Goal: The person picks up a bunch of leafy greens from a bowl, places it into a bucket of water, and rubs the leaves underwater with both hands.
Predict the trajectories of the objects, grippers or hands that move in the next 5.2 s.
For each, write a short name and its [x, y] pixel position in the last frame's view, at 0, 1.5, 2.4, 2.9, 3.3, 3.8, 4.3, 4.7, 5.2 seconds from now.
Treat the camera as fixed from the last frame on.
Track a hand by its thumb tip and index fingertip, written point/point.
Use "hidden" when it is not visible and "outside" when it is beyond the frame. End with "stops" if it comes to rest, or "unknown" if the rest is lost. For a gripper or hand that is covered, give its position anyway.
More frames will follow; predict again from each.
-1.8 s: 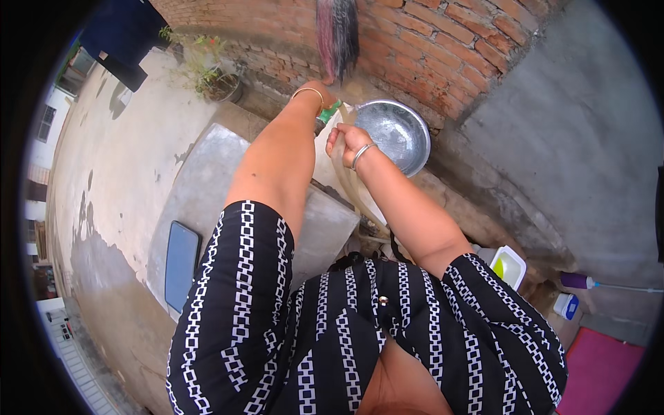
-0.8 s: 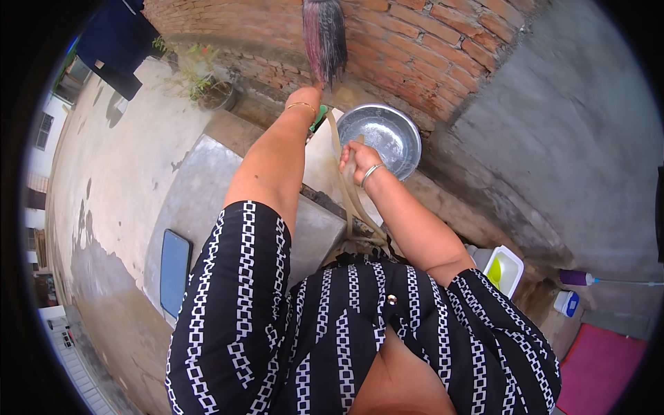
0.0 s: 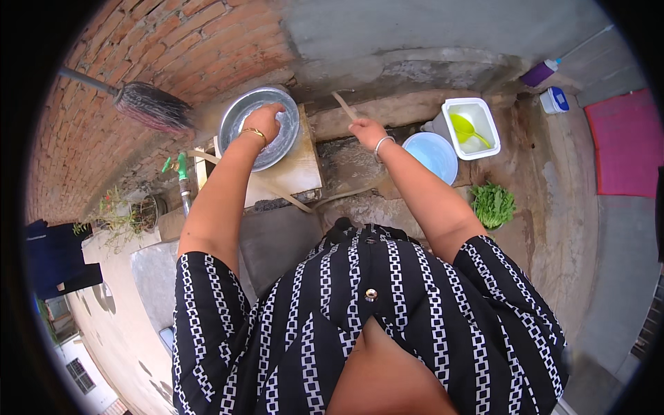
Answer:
beige rubber hose: [301, 205] [357, 209] stops
white plastic bucket: [430, 159] [443, 158] [420, 163] [433, 177] [439, 181] stops
steel bowl: hidden [490, 214] [490, 214] [490, 214] [490, 214] [488, 215] [475, 216] [471, 202] [483, 200]
large bunch of leafy greens: [492, 204] [492, 204] [492, 204] [492, 204] [492, 204] [493, 205] [482, 204] [471, 190] [482, 193]
left hand: [274, 121]/[282, 111] [461, 175]/[461, 172] [439, 190]/[436, 186] [451, 205]/[449, 199] [460, 206]/[456, 201] [472, 204]/[469, 203] [456, 199]/[455, 197] [453, 178]/[448, 180] [484, 200]/[471, 195]
right hand: [349, 126]/[351, 125] [463, 173]/[460, 171] [443, 180]/[438, 184] [455, 195]/[450, 198] [462, 197]/[459, 203] [512, 212]/[512, 211] [493, 223]/[492, 224] [497, 205]/[499, 205] [485, 200]/[481, 202]

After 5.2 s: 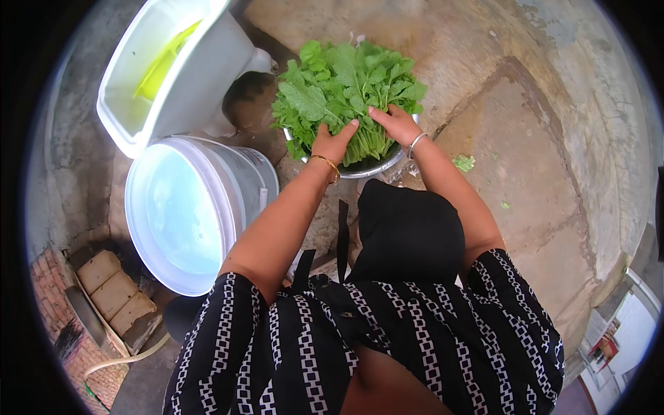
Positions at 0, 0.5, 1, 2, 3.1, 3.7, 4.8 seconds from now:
large bunch of leafy greens: [349, 101] [350, 102] [349, 106] [347, 106] [159, 137] [144, 182] [176, 197]
left hand: [357, 121]/[331, 125] [312, 116]/[284, 130] [311, 120]/[313, 135] [314, 125]/[326, 130] [68, 166]/[84, 127] [135, 233]/[141, 214] [169, 245]/[167, 244]
right hand: [369, 112]/[377, 114] [397, 101]/[418, 108] [388, 101]/[385, 109] [384, 103]/[372, 112] [135, 54]/[138, 54] [166, 161]/[167, 170] [199, 125]/[204, 116]

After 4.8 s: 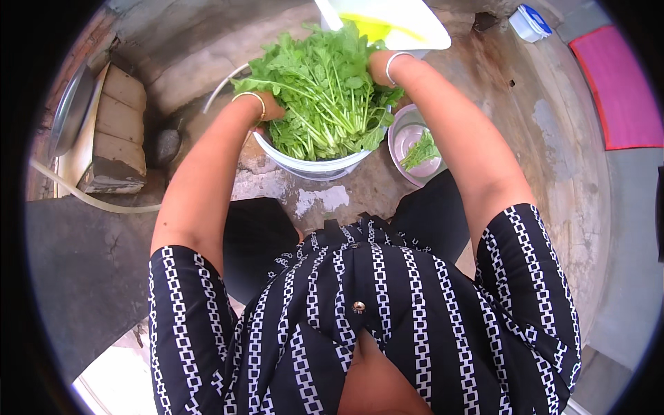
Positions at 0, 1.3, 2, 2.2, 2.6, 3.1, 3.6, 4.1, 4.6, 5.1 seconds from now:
large bunch of leafy greens: [322, 93] [324, 93] [308, 98] [301, 99] [312, 111] [310, 126] [315, 138] [312, 129] [340, 100] [340, 100]
loose green leaf: [420, 151] [416, 101] hidden hidden hidden hidden hidden hidden hidden hidden
left hand: [281, 112]/[270, 114] [270, 52]/[276, 39] [249, 123]/[231, 107] [283, 80]/[250, 67] [299, 86]/[292, 80] [301, 94]/[295, 95] [303, 101]/[300, 100] [303, 92]/[299, 88] [402, 78]/[401, 70] [375, 148]/[371, 152]
right hand: [386, 77]/[384, 76] [423, 112]/[422, 110] [377, 69]/[386, 74] [333, 71]/[360, 57] [308, 80]/[316, 78] [309, 89]/[313, 89] [311, 93]/[315, 91] [309, 89]/[308, 86] [410, 72]/[407, 70] [439, 171]/[440, 174]

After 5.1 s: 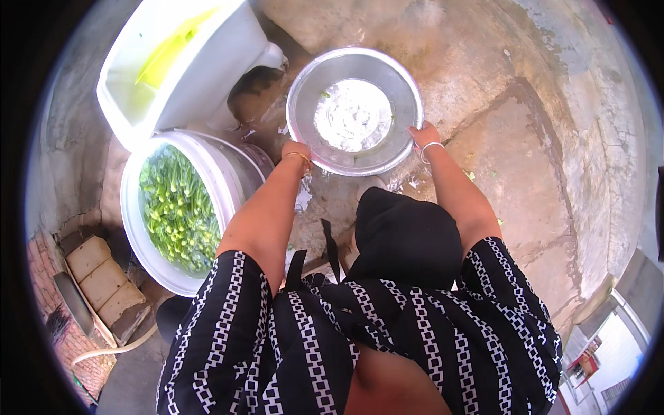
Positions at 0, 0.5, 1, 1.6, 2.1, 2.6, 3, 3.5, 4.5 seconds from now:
steel bowl: [355, 112] [468, 17] [444, 42] [343, 107] [296, 125] stops
large bunch of leafy greens: [178, 207] [178, 207] [178, 207] [178, 207] [178, 207] [181, 211] [177, 221] [171, 232] [159, 241]
left hand: [304, 142]/[304, 146] [364, 52]/[359, 55] [341, 83]/[328, 77] [295, 133]/[275, 115] [105, 160]/[96, 131] [172, 232]/[153, 194] [173, 237]/[169, 207] [151, 206]/[148, 190] [198, 260]/[196, 231]
right hand: [402, 123]/[407, 123] [521, 28]/[526, 16] [498, 55]/[500, 40] [398, 112]/[407, 101] [180, 153]/[160, 129] [169, 205]/[150, 176] [190, 218]/[182, 198] [182, 205]/[171, 187] [223, 231]/[201, 227]

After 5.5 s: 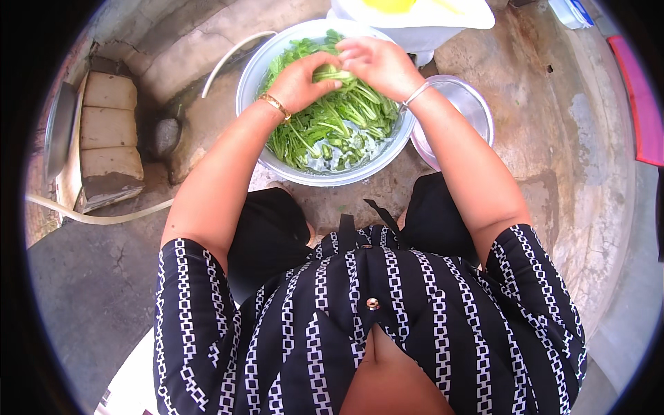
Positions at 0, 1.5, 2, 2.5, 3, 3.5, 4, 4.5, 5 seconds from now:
small bunch of leafy greens: [330, 76] [328, 67] [311, 59] [284, 21] [290, 35] [315, 61] [297, 49] [319, 44] [309, 45]
left hand: [332, 77]/[336, 56] [318, 78]/[330, 38] [306, 65]/[311, 39] [243, 16]/outside [262, 34]/[275, 1] [304, 71]/[318, 7] [314, 57]/[311, 28] [326, 63]/[320, 3] [330, 64]/[323, 41]
right hand: [349, 61]/[347, 48] [346, 66]/[336, 56] [334, 62]/[328, 53] outside [349, 30]/[349, 19] [319, 75]/[312, 40] [326, 40]/[321, 9] [310, 62]/[312, 30] [335, 50]/outside

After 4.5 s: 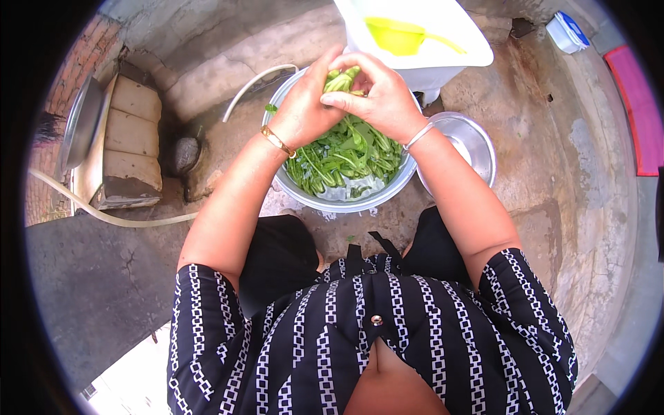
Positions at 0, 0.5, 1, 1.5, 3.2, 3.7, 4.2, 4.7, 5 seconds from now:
large bunch of leafy greens: [342, 158] [342, 158] [342, 154] [342, 151] [359, 110] [359, 110] [336, 139] stops
small bunch of leafy greens: [340, 85] [339, 84] [356, 104] [351, 106] [471, 147] [458, 153] stops
left hand: [344, 101]/[340, 47] [347, 103]/[342, 81] [341, 149]/[330, 100] [341, 147]/[330, 109] [468, 126]/[469, 109] [449, 101]/[452, 87] [346, 158]/[360, 136] [366, 149]/[379, 127] [358, 151]/[379, 133]
right hand: [331, 100]/[334, 71] [353, 92]/[358, 43] [364, 84]/[362, 86] [357, 88]/[361, 93] [449, 163]/[446, 160] [453, 116]/[448, 110] [371, 145]/[367, 133] [392, 140]/[384, 117] [389, 147]/[377, 113]

